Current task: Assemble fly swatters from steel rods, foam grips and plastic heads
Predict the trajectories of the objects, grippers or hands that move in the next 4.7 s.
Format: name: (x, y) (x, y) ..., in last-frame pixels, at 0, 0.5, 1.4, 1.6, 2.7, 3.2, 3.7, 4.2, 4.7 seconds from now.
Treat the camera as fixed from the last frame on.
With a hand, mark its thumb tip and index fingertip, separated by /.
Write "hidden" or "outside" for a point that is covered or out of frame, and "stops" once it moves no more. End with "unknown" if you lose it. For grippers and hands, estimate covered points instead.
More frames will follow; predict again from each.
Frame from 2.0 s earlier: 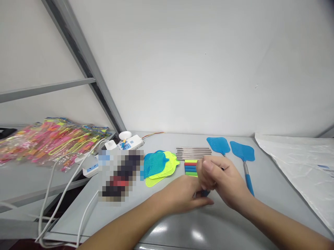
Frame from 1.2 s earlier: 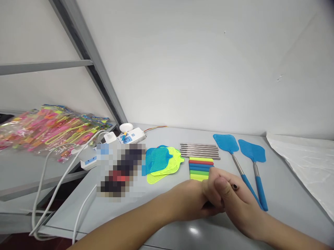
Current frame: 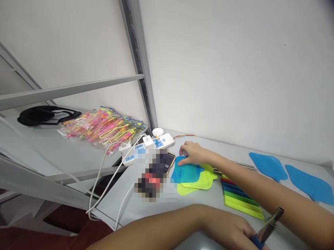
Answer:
blue foam grip: (256, 242) (250, 236) (245, 231) (246, 225) (243, 217) (242, 217) (239, 219) (241, 206) (239, 224)
telescopic steel rod: (270, 224) (259, 213) (263, 203) (264, 202) (262, 202) (263, 200) (261, 200) (254, 198) (267, 204)
blue plastic swatter head: (186, 171) (183, 168) (305, 160) (323, 177) (304, 177) (298, 178) (299, 180) (297, 179) (311, 183)
left hand: outside outside outside (265, 243)/outside (269, 223)/(270, 239) (265, 213)/(270, 238) (259, 208)/(263, 234) (259, 209)/(245, 219) (263, 208)/(255, 227)
right hand: (178, 165)/(181, 156) (175, 167)/(183, 154) (333, 148)/(331, 160) outside outside/(318, 180) (327, 178)/(319, 191) (324, 178)/(317, 185) (318, 177)/(316, 184) (287, 191)/(304, 224)

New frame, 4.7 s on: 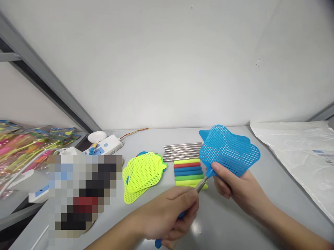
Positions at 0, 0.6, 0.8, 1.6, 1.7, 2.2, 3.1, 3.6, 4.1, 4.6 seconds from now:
blue foam grip: (175, 222) (169, 238) (166, 244) (161, 240) (160, 240) (157, 237) (143, 231) (135, 228) (164, 204) (185, 187)
telescopic steel rod: (201, 185) hidden hidden (219, 175) (219, 174) (224, 159) (254, 150) (258, 143) (253, 148) (255, 147)
blue plastic swatter head: (229, 151) (214, 163) (216, 160) (258, 133) (257, 133) (271, 111) (324, 78) hidden hidden hidden
left hand: (197, 191)/(192, 214) (197, 187)/(203, 206) (199, 187)/(197, 210) (204, 197)/(196, 218) (201, 194)/(193, 217) (197, 191)/(190, 213) (200, 195)/(195, 221) (188, 189)/(179, 211) (188, 192)/(176, 211) (186, 186)/(186, 206)
right hand: (214, 165)/(228, 190) (201, 177)/(212, 200) (206, 172)/(218, 187) (208, 173)/(201, 192) (217, 163)/(209, 181) (218, 159)/(212, 171) (213, 175)/(204, 185) (263, 135)/(250, 142) (239, 152)/(227, 160) (250, 144)/(240, 153)

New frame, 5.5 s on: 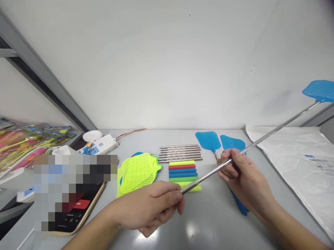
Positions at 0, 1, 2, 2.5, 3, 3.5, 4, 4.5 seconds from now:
blue foam grip: hidden hidden hidden hidden (191, 191) (287, 209) (251, 192) (247, 191)
telescopic steel rod: (247, 149) (221, 163) (198, 171) (188, 182) (211, 161) (281, 173) (249, 165) (245, 164)
blue plastic swatter head: (320, 91) (294, 127) (251, 143) (224, 159) (238, 129) (276, 143) (249, 146) (245, 144)
left hand: (182, 191)/(180, 214) (174, 186)/(172, 208) (175, 185)/(173, 207) (180, 185)/(179, 210) (190, 189)/(192, 206) (201, 209)/(206, 229) (230, 223)/(228, 221) (251, 213)/(249, 182)
right hand: (232, 151)/(220, 158) (255, 139)/(243, 144) (250, 142)/(244, 145) (223, 157)/(219, 157) (197, 181)/(193, 178) (278, 187)/(290, 214) (250, 174)/(253, 192) (247, 174)/(248, 188)

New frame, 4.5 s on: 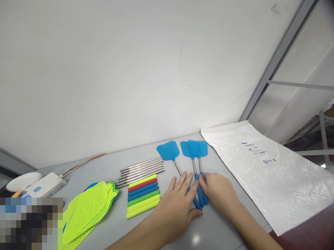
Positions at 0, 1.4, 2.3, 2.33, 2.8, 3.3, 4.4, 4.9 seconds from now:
blue foam grip: (204, 190) (213, 195) (216, 199) (215, 199) (207, 195) (207, 197) (208, 193) (207, 194)
telescopic steel rod: (200, 165) (208, 170) (213, 172) (213, 172) (205, 166) stops
blue plastic swatter head: (198, 148) (206, 151) (214, 152) (214, 152) (205, 149) (203, 150) (207, 149) (206, 150)
left hand: (203, 211)/(201, 182) (205, 213)/(204, 187) (210, 223)/(209, 193) (211, 222)/(208, 192) (210, 215)/(205, 184) (209, 212)/(205, 184) (209, 216)/(206, 187) (211, 222)/(206, 190)
right hand: (201, 175)/(205, 187) (209, 178)/(210, 167) (213, 181)/(214, 168) (213, 182)/(214, 167) (205, 177)/(203, 171) (206, 176)/(203, 174) (205, 174)/(203, 173) (204, 173)/(203, 172)

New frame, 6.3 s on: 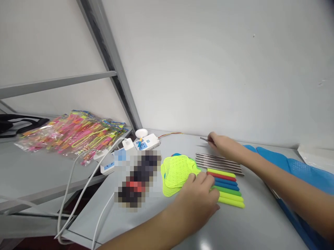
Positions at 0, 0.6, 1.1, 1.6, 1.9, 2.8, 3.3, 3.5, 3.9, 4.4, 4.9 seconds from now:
telescopic steel rod: (210, 140) (302, 171) (331, 189) outside outside (276, 184) (273, 186) (284, 184) hidden hidden hidden
neon yellow foam grip: (230, 202) (239, 213) (277, 230) (267, 220) (261, 214) (249, 200) (244, 196) (242, 195) (248, 199) (245, 196) (259, 196)
left hand: (218, 208)/(212, 199) (243, 211)/(235, 204) (281, 223)/(262, 216) (290, 228)/(265, 215) (274, 225)/(260, 221) (250, 200)/(246, 220) (251, 205)/(255, 211) (251, 200)/(247, 204) (247, 204)/(234, 215) (248, 201)/(234, 211) (256, 204)/(249, 217)
right hand: (210, 142)/(209, 142) (320, 144)/(321, 167) outside outside outside (283, 152)/(284, 178) (280, 161)/(275, 196) (287, 160)/(295, 199) (296, 152)/(320, 200) (291, 151)/(304, 195) (303, 146)/(323, 185)

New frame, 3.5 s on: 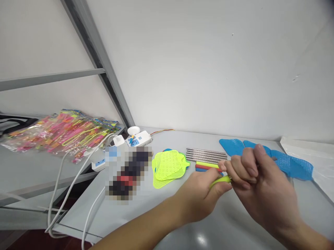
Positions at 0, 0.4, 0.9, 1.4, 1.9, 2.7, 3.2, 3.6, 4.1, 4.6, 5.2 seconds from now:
telescopic steel rod: (253, 169) hidden hidden hidden hidden hidden (207, 181) (208, 181) (209, 183) (214, 189) (220, 185)
neon yellow foam grip: (220, 181) (226, 185) (223, 182) (234, 182) (240, 189) (211, 227) (196, 231) (196, 222) (202, 217) (204, 215) (195, 219)
neon yellow plastic swatter head: (170, 164) (170, 164) (170, 164) (170, 164) (170, 164) (170, 164) (168, 165) (171, 155) (223, 148) (235, 153) (237, 162)
left hand: (228, 185)/(226, 189) (225, 190)/(214, 200) (226, 187)/(214, 196) (231, 188)/(227, 201) (232, 203)/(218, 211) (233, 190)/(231, 212) (224, 189)/(202, 208) (223, 185)/(206, 207) (213, 171)/(219, 190) (218, 176)/(226, 191) (224, 187)/(229, 203)
right hand: (255, 147)/(258, 179) (261, 139)/(276, 179) (258, 139)/(266, 175) (269, 134)/(283, 167) (269, 142)/(281, 166) (227, 165)/(208, 175) (170, 155)/(175, 149) (175, 147)/(181, 147) (232, 149)/(229, 151) (236, 162)/(230, 161) (234, 170)/(245, 189)

